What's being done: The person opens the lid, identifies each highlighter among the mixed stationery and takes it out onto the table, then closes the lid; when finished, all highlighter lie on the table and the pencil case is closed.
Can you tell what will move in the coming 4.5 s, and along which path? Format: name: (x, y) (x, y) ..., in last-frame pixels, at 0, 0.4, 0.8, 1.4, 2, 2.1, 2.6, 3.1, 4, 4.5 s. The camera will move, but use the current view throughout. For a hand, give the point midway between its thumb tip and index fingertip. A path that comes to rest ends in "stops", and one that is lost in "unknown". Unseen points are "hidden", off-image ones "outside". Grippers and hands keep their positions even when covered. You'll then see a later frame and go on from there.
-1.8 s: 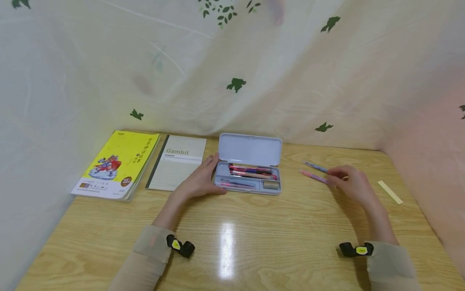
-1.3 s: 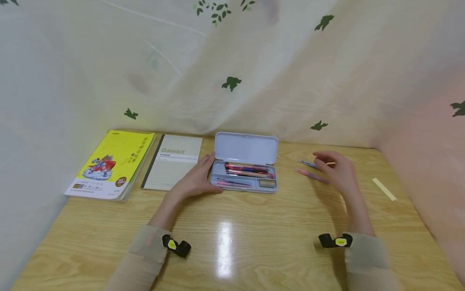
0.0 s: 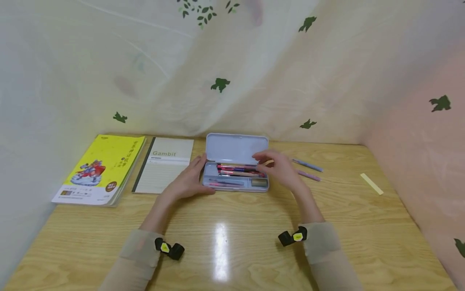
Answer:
orange highlighter: (239, 174) (239, 174) (239, 174) (238, 174) (239, 174) (239, 174) (239, 175) (239, 175) (239, 174) (248, 170)
right hand: (256, 162) (248, 171) (248, 175) (247, 176) (248, 175) (248, 176) (248, 176) (248, 176) (250, 174) (260, 172)

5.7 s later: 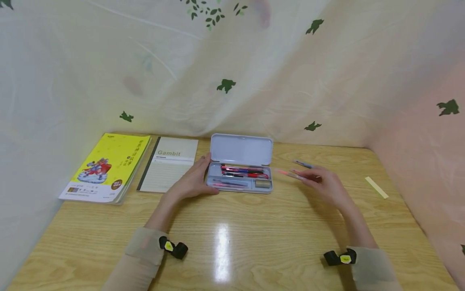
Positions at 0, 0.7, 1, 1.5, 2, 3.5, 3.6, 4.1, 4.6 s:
orange highlighter: (295, 176) (303, 180) (305, 182) stops
right hand: (300, 178) (313, 185) (316, 186) (315, 187) (314, 188) (314, 186) (313, 185) (304, 166) (287, 157)

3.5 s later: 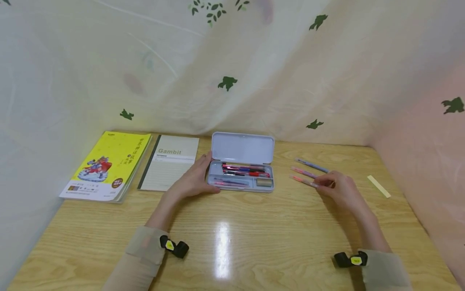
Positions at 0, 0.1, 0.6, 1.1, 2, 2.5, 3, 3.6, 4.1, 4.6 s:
right hand: (316, 185) (315, 184) (307, 165) (289, 156) (252, 166) (240, 180) (238, 186) stops

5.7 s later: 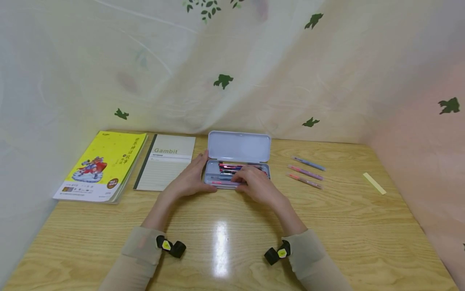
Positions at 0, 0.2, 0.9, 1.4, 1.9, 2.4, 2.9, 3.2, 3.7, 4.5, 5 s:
purple highlighter with pink cap: (227, 184) (228, 183) (232, 179) (252, 177) (271, 178) (283, 179) (294, 182) (297, 182) (301, 182) stops
right hand: (234, 186) (234, 186) (241, 181) (260, 180) (277, 182) (287, 181) (299, 185) (301, 186) (308, 187) (309, 191) (308, 191)

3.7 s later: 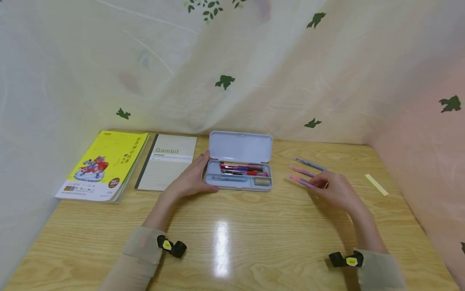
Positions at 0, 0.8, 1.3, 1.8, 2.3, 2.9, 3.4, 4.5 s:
right hand: (309, 188) (311, 191) (310, 192) (309, 192) (310, 193) (310, 192) (303, 179) (246, 171)

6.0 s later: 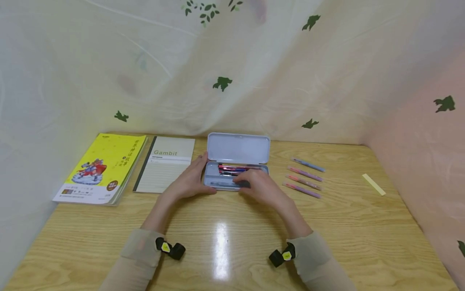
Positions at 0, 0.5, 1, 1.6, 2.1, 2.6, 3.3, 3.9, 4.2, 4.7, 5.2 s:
light blue highlighter: (227, 184) (227, 186) (228, 186) (229, 186) (230, 185) (234, 185) (264, 183) (284, 185) (291, 186) (298, 191) (302, 191)
right hand: (236, 187) (235, 187) (234, 188) (234, 187) (234, 187) (238, 186) (267, 185) (289, 188) (295, 189) (303, 196) (307, 195)

